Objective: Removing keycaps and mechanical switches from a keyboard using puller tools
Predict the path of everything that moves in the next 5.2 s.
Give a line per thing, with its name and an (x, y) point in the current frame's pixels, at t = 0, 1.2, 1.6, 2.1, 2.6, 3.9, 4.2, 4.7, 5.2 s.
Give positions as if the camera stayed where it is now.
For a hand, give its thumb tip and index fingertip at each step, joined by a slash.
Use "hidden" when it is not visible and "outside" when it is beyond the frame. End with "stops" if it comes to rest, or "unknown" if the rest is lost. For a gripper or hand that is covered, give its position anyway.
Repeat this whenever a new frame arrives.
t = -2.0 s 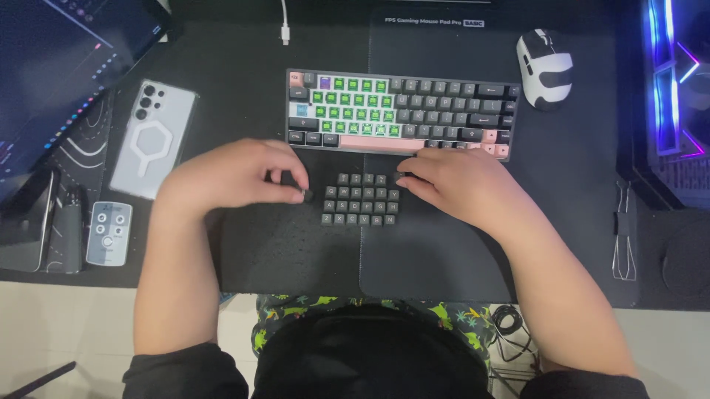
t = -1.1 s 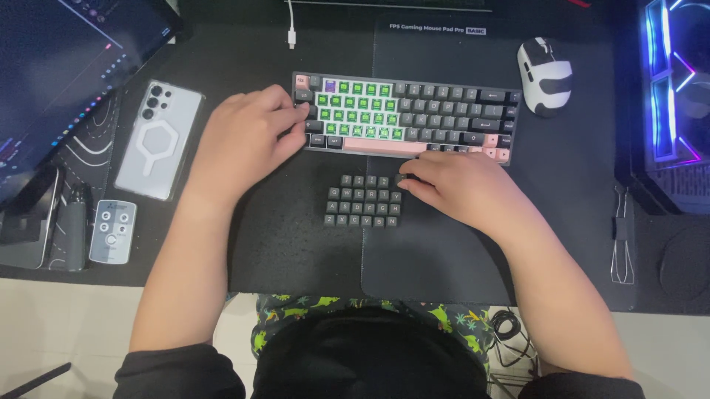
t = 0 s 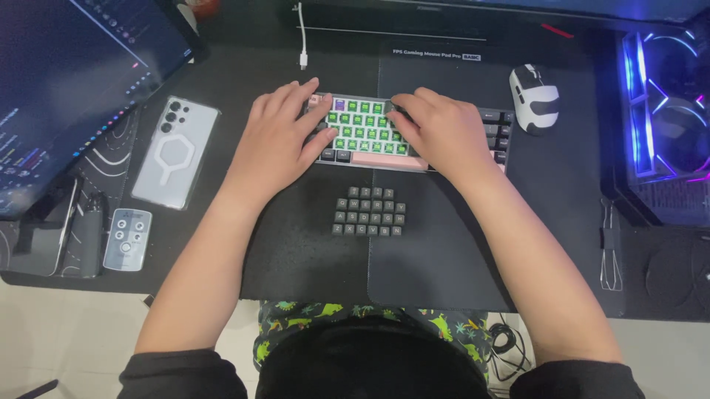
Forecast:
gray 2 keycap: (354, 192) (354, 192) (354, 192) (358, 188) (343, 105) (340, 100) stops
gray 3 keycap: (366, 193) (366, 193) (366, 193) (366, 193) (366, 193) (366, 193) (368, 190) (367, 189) (358, 137)
gray 5 keycap: (389, 194) (389, 194) (389, 194) (389, 194) (389, 194) (394, 186) (399, 137) (377, 103) (380, 104)
left hand: (332, 132)/(331, 105) (322, 130)/(318, 90) (341, 180)/(348, 178) (358, 191)/(356, 188) (343, 123)/(351, 117) (366, 182)/(372, 181) (364, 189)/(370, 188) (363, 191)/(365, 189) (352, 150)/(358, 147)
right hand: (395, 113)/(396, 103) (395, 111)/(393, 105) (447, 116)/(447, 97) (491, 122)/(488, 110) (451, 152)/(446, 149) (401, 188)/(395, 180) (401, 155)/(395, 139) (378, 110)/(376, 98) (395, 126)/(397, 93)

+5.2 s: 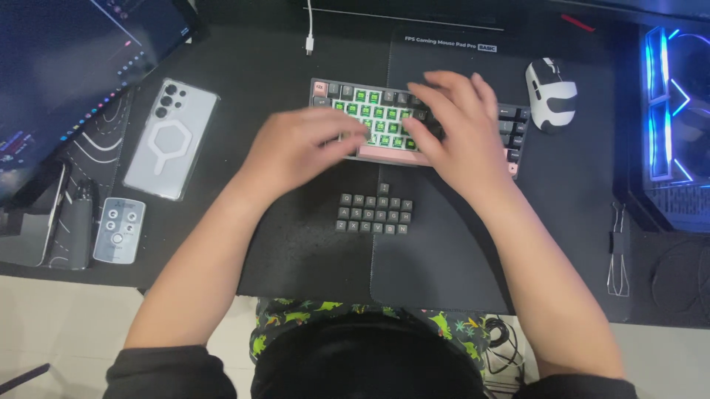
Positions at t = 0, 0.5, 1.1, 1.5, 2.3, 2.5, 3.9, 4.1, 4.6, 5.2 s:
gray 3 keycap: (366, 133) (363, 93) stops
gray 4 keycap: (384, 188) (384, 188) (384, 187) (381, 164) (374, 94) stops
gray Q keycap: (346, 199) (346, 199) (346, 199) (346, 199) (346, 199) (346, 199) (342, 123) (345, 104) stops
left hand: (360, 146)/(367, 143) (359, 103)/(364, 94) (357, 105)/(361, 98) (328, 105)/(326, 102) (328, 134)/(318, 142) (329, 136)/(319, 147) (344, 146)/(351, 137) (337, 111)/(342, 98) (339, 115)/(340, 112) (337, 127)/(338, 117)
right hand: (406, 122)/(410, 87) (399, 173)/(398, 156) (386, 193)/(387, 183) (388, 172)/(384, 162) (378, 97)/(375, 90) (381, 98)/(376, 93) (445, 158)/(441, 159) (444, 159)/(441, 161) (441, 165)/(438, 163) (418, 190)/(413, 185)

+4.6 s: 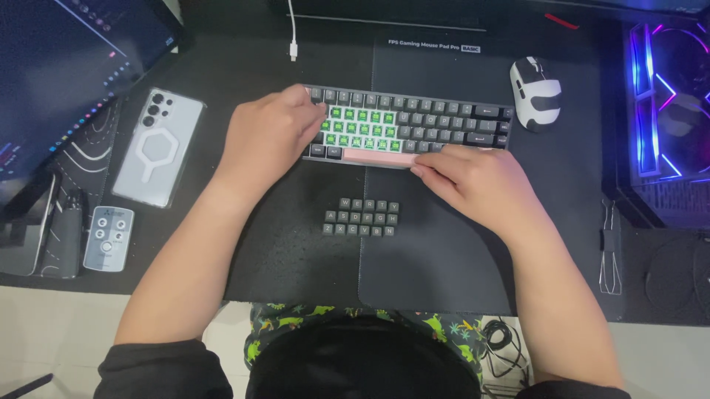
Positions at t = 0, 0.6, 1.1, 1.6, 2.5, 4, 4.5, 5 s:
gray W keycap: (345, 204) (345, 204) (345, 204) (345, 204) (345, 204) (350, 132) (336, 110) (335, 111)
gray Y keycap: (394, 207) (394, 207) (395, 199) (387, 135) (390, 116) stops
left hand: (319, 120)/(320, 117) (317, 132)/(318, 122) (336, 181)/(326, 188) (342, 200)/(342, 195) (335, 188)/(334, 190) (339, 157)/(352, 148) (326, 122)/(334, 117) (328, 134)/(329, 127)
right hand: (420, 166)/(418, 165) (399, 192)/(395, 188) (403, 202)/(400, 193) (387, 153)/(383, 146) (392, 127)/(393, 119) (416, 182)/(403, 177) (414, 184)/(401, 179) (385, 203)/(379, 192)

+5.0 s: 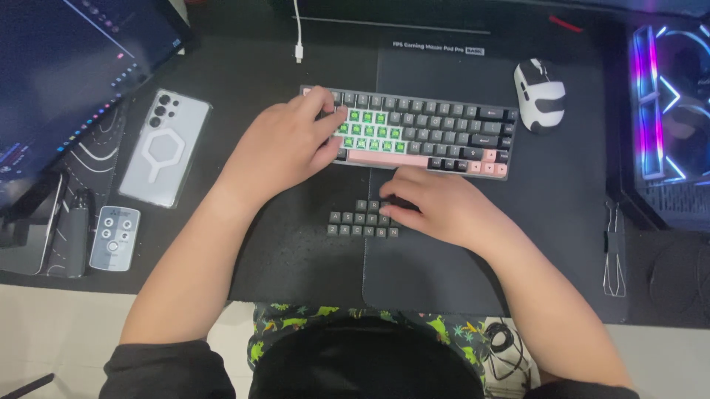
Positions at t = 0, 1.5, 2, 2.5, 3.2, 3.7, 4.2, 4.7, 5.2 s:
gray E keycap: (361, 205) (361, 205) (361, 205) (361, 205) (361, 205) (361, 205) (368, 191) (356, 115) (355, 114)
gray R keycap: (373, 206) (373, 206) (378, 189) (383, 172) (369, 116) stops
gray T keycap: (385, 205) (380, 117) stops
left hand: (333, 136)/(334, 129) (362, 188)/(352, 187) (377, 204)/(382, 197) (375, 184)/(382, 180) (367, 127)/(364, 129) (362, 190)/(361, 183) (360, 193)/(358, 193) (348, 123)/(353, 118) (343, 125)/(351, 120)
right hand: (390, 205)/(384, 194) (382, 129)/(382, 123) (405, 162)/(397, 147) (412, 180)/(408, 170) (399, 201)/(398, 189) (401, 201)/(398, 185) stops

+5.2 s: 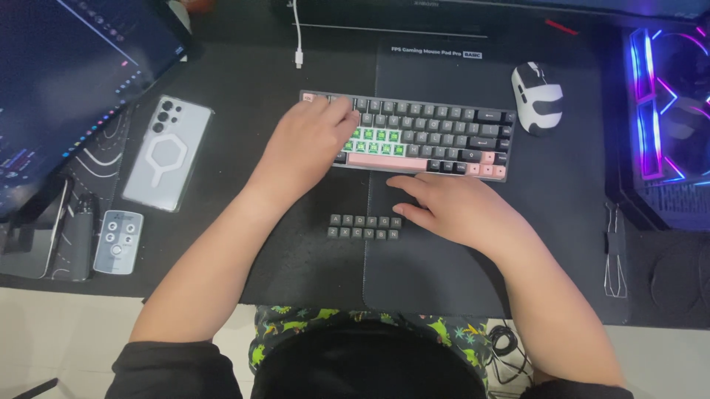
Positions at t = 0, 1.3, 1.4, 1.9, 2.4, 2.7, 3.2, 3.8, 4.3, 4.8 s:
gray H keycap: (396, 223) (397, 187) (395, 184) (398, 191) (395, 136) stops
gray N keycap: (394, 234) (394, 234) (394, 234) (394, 234) (394, 234) (394, 234) (395, 235) (406, 158) (402, 149) (401, 149)
left hand: (343, 129)/(350, 123) (324, 202)/(329, 195) (326, 202)/(330, 196) (326, 201)/(330, 195) (333, 199)/(331, 196) (334, 196)/(332, 194) (387, 250)/(395, 234) (398, 175)/(412, 169) (399, 146)/(397, 156) (386, 165)/(395, 158)
right hand: (400, 206)/(397, 185) (401, 190)/(403, 185) (399, 186)/(399, 181) (404, 191)/(403, 186) (399, 142)/(399, 138) (400, 141)/(396, 139) (420, 159)/(413, 152) (486, 122)/(481, 117) (485, 129)/(481, 125) (469, 143)/(464, 135)

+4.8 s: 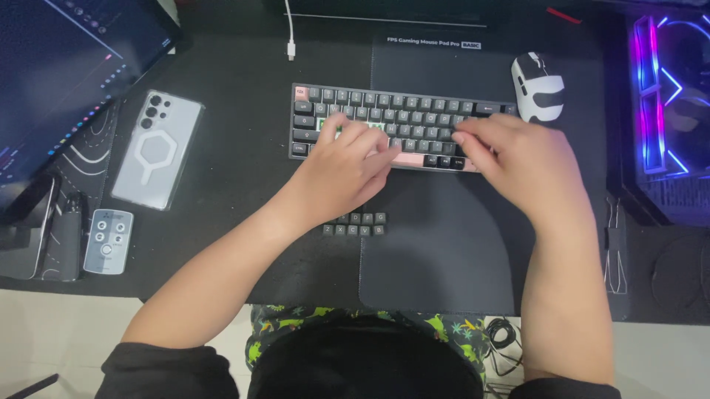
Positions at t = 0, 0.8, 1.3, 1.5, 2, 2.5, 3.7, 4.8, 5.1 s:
gray F keycap: (367, 218) (367, 218) (367, 218) (367, 218) (367, 218) (367, 218) (367, 218) (371, 170) (372, 156)
gray G keycap: (379, 217) (380, 161) (380, 127) stops
gray B keycap: (378, 229) (378, 229) (378, 229) (378, 229) (378, 229) (381, 230) (377, 147) (383, 143) (383, 143)
left hand: (381, 161)/(391, 154) (390, 203)/(382, 202) (371, 134)/(375, 131) (372, 136)/(375, 135) (369, 146)/(370, 138) (382, 241)/(372, 217) (378, 157)/(371, 154) (376, 203)/(369, 197) (366, 174)/(368, 169)
right hand: (467, 138)/(462, 129) (451, 153)/(449, 145) (440, 160)/(436, 154) (433, 163)/(431, 159) (415, 193)/(427, 196) (419, 216)/(429, 220) (409, 325)/(426, 277) (544, 90)/(540, 70) (516, 98)/(521, 70)

